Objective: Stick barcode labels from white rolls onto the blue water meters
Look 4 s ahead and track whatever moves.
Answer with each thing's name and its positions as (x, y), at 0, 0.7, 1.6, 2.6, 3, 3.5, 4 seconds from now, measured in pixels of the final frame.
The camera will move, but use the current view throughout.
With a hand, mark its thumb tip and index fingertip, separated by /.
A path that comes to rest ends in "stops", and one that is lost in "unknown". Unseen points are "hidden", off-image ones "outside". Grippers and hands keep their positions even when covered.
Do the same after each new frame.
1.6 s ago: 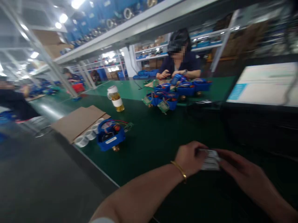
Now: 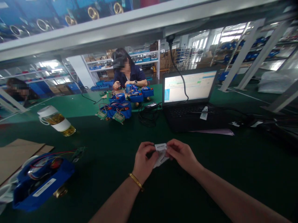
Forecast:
white barcode label roll: (161, 152) (160, 154) (160, 148) (161, 152) (161, 151) (152, 135) (138, 70)
left hand: (157, 152)/(159, 151) (155, 152)/(159, 153) (159, 152)/(159, 150) (160, 152)/(163, 151) (160, 152)/(163, 150) (156, 136)/(157, 131) unknown
right hand: (165, 147)/(166, 149) (165, 145)/(164, 154) (162, 151)/(160, 144) (166, 149)/(163, 139) (167, 150)/(164, 140) (170, 141)/(165, 139) (226, 91)/(184, 87)

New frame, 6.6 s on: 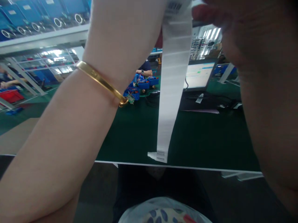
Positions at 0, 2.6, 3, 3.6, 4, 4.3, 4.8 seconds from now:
white barcode label roll: hidden (182, 45) (163, 51) (154, 106) (152, 112) (150, 114) (152, 113)

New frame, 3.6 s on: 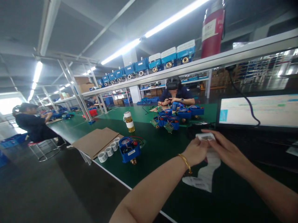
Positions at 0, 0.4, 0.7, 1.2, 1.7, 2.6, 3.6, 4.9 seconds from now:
white barcode label roll: (207, 142) (200, 147) (197, 149) (201, 149) (205, 144) (197, 147) (203, 142) (205, 144)
left hand: (206, 138)/(212, 140) (202, 151)/(204, 149) (199, 151)/(202, 150) (200, 150)/(202, 149) (203, 152)/(197, 147) (194, 145)/(195, 139) (194, 144)/(190, 143) (196, 144)/(199, 151)
right hand: (207, 138)/(204, 131) (207, 148)/(205, 145) (202, 146)/(200, 143) (205, 148)/(202, 143) (208, 145)/(208, 139) (202, 148)/(198, 148) (211, 139)/(205, 139) (210, 140)/(206, 139)

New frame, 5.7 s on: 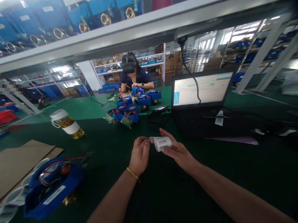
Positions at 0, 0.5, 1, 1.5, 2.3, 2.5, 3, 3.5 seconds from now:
white barcode label roll: (162, 144) (158, 144) (162, 147) (164, 144) (164, 144) (164, 150) (159, 147) (159, 147)
left hand: (150, 144)/(154, 142) (148, 142)/(154, 140) (149, 143)/(159, 145) (156, 148)/(160, 150) (161, 153)/(163, 154) (162, 154)/(163, 148) (156, 149)/(157, 139) (156, 147)/(156, 142)
right hand: (162, 149)/(159, 147) (167, 140)/(156, 145) (164, 140)/(159, 144) (166, 142)/(161, 136) (166, 141)/(162, 138) (160, 147)/(160, 148) (156, 156)/(155, 151) (160, 153)/(156, 149)

